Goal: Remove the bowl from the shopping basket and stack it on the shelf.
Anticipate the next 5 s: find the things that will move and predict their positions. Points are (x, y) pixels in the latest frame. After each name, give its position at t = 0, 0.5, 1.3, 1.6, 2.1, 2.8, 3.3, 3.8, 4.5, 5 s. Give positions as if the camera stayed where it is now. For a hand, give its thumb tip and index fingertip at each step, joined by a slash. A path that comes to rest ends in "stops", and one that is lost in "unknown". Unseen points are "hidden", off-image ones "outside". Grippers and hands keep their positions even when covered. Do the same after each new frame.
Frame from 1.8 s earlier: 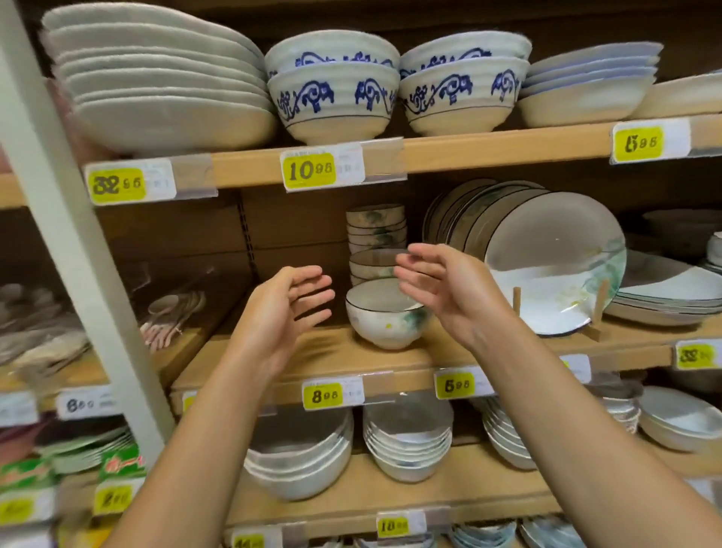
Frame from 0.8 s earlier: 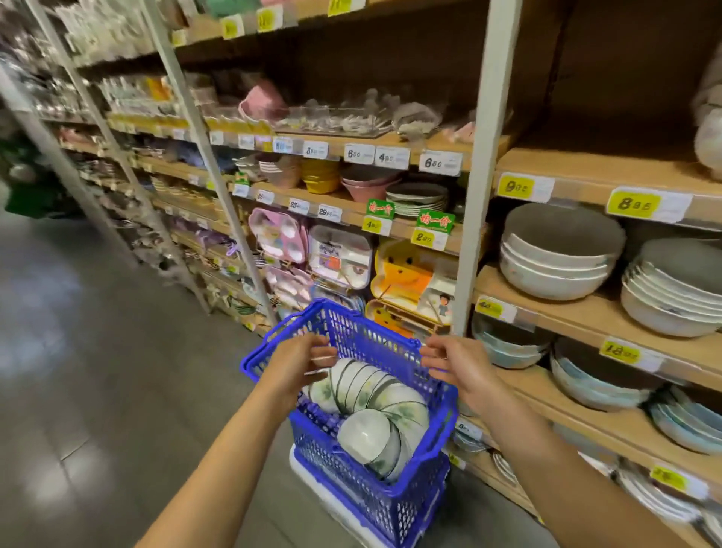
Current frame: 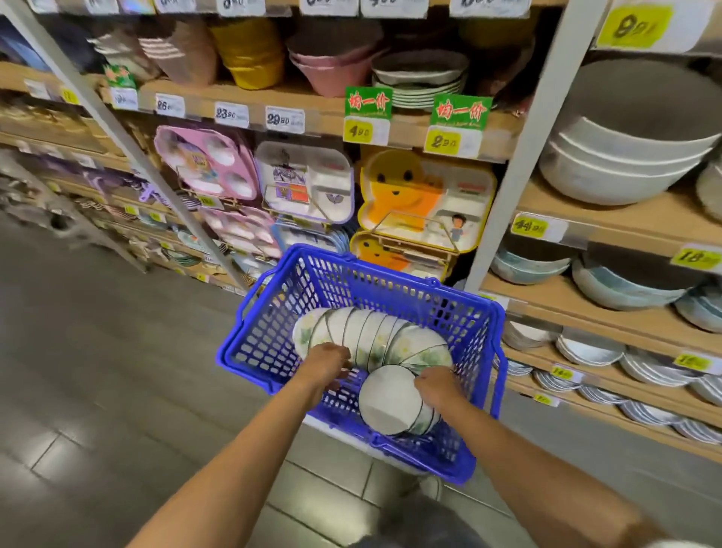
white bowl with green floral print: (391, 400) (389, 399) (391, 320) (397, 238) (556, 175) outside outside outside hidden hidden
left hand: (346, 356)/(351, 361) (372, 391)/(366, 387) (358, 310)/(364, 314) (360, 223)/(363, 233) (493, 120)/(526, 120) outside outside outside unknown
right hand: (418, 381)/(420, 393) (418, 380)/(415, 369) (410, 301)/(403, 283) (431, 222)/(423, 195) (629, 150)/(604, 128) outside outside unknown

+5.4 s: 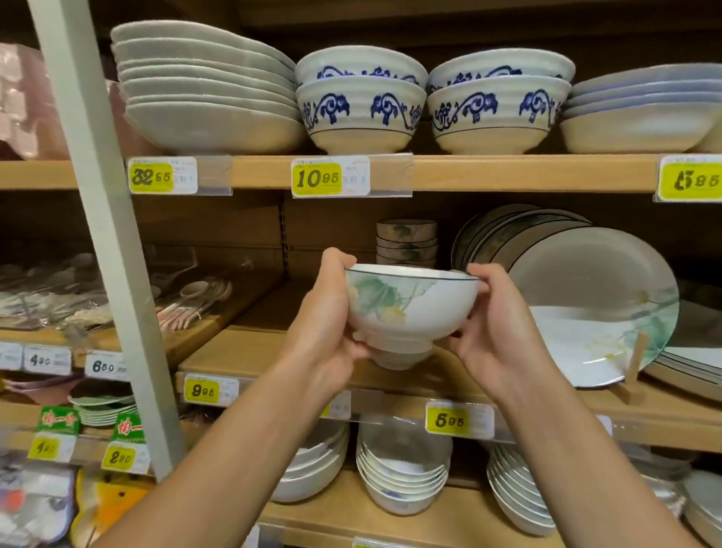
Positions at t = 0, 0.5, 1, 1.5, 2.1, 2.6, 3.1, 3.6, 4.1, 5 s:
white bowl with green floral print: (411, 306) (394, 257) (405, 253) (406, 266) stops
left hand: (358, 264)/(383, 274) (346, 217)/(379, 230) (377, 222)/(402, 238) (378, 237)/(394, 254) (380, 239)/(392, 255) (336, 243)/(347, 252) (270, 294)/(301, 296) (110, 441)/(164, 440) outside outside
right hand: (462, 272)/(442, 275) (432, 227)/(413, 230) (438, 234)/(428, 236) (436, 251)/(426, 255) (436, 240)/(441, 252) (432, 244)/(441, 245) (410, 310)/(389, 299) (294, 436)/(263, 448) outside outside

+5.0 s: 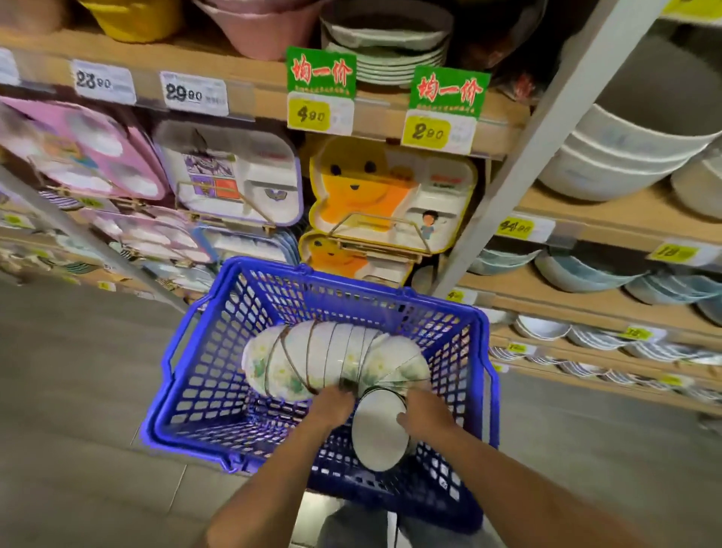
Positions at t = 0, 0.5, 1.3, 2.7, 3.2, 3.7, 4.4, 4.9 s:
white bowl with green floral print: (380, 429) (382, 430) (377, 403) outside outside outside hidden hidden
left hand: (351, 392)/(350, 403) (366, 424)/(362, 431) (349, 395)/(364, 374) outside outside unknown
right hand: (397, 413)/(407, 406) (413, 419)/(417, 394) (407, 373)/(391, 361) outside outside unknown

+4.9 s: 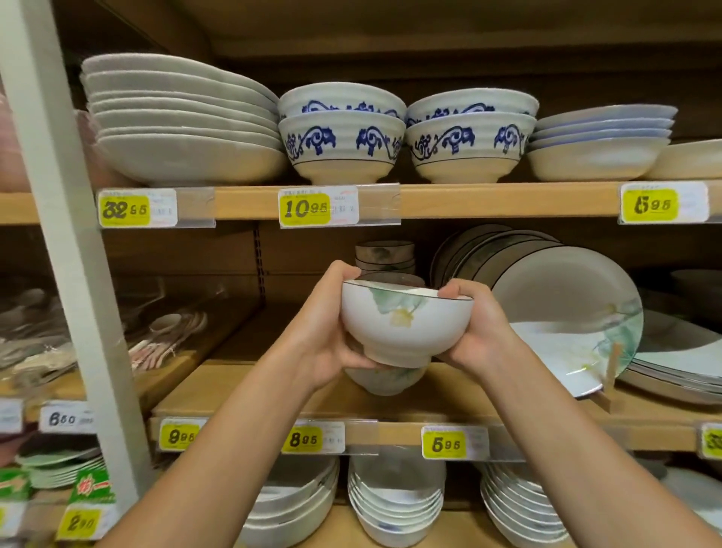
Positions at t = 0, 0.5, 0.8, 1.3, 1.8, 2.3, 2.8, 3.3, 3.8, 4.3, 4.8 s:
white bowl with green floral print: (405, 323) (398, 313) (403, 318) (396, 313) (398, 327) (382, 262) (399, 272) (401, 280) (399, 280) stops
left hand: (361, 280)/(389, 290) (363, 274)/(364, 277) (356, 276)/(388, 287) (354, 264)/(364, 272) (405, 318)/(381, 284) (346, 221)/(360, 224) (362, 240)/(374, 247) (361, 253)/(367, 258) (355, 262)/(365, 267) (352, 262)/(366, 269) (354, 254)/(373, 268)
right hand: (435, 303)/(408, 296) (431, 293)/(422, 287) (431, 297)/(423, 295) (430, 286)/(420, 283) (453, 280)/(426, 292) (415, 218)/(406, 224) (429, 239)/(414, 244) (429, 256)/(413, 263) (427, 259)/(411, 264) (425, 253)/(408, 261) (427, 242)/(415, 256)

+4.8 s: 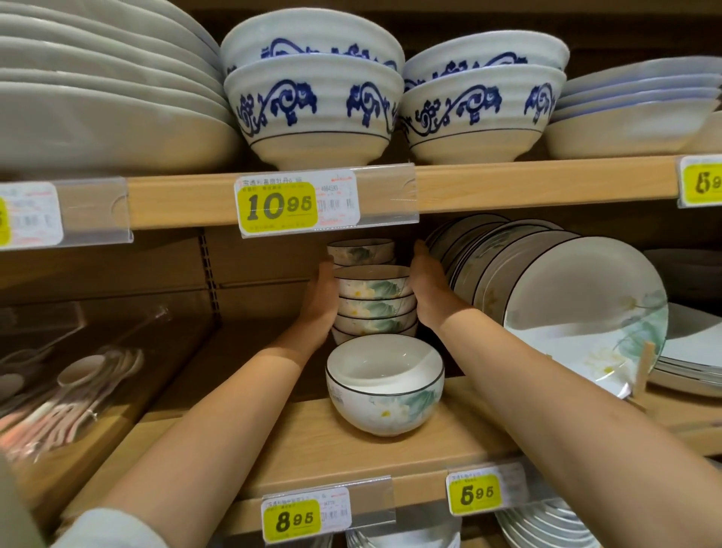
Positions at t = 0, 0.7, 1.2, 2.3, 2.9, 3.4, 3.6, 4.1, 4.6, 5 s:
left hand: (330, 259)/(354, 273) (190, 429)/(259, 416) unknown
right hand: (416, 239)/(400, 255) (414, 328)/(393, 323) outside outside outside outside outside outside outside outside

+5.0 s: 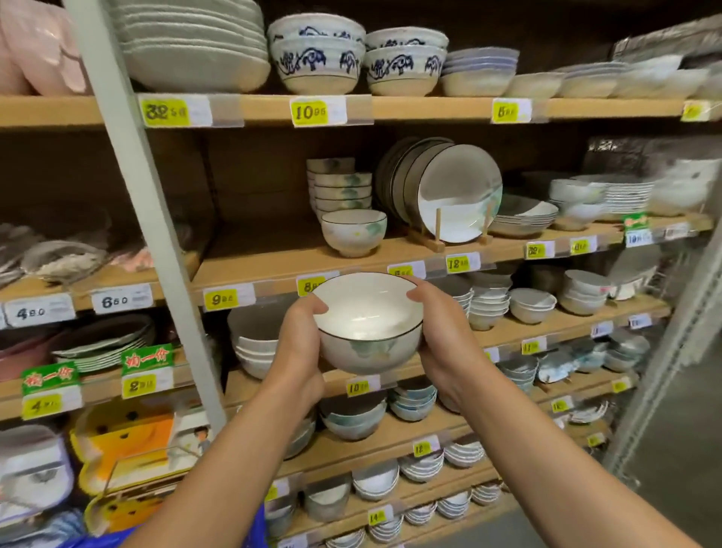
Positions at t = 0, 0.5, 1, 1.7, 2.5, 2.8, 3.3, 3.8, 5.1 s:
white bowl with green floral print: (368, 322) (388, 239) (370, 205) (382, 194) (372, 200) (369, 188) (353, 153) (347, 161) (343, 166)
left hand: (328, 306)/(339, 299) (352, 216)/(363, 216) (368, 193)/(340, 190) (364, 164)/(356, 173) (333, 172)/(348, 183) (345, 149)/(332, 168) (325, 130)/(339, 133) (320, 135)/(325, 139) (317, 149)/(321, 160)
right hand: (411, 296)/(391, 282) (420, 222)/(404, 209) (400, 189)/(393, 183) (398, 170)/(384, 170) (398, 167)/(384, 173) (403, 153)/(386, 165) (374, 128)/(371, 124) (371, 145)/(362, 147) (362, 149)/(351, 159)

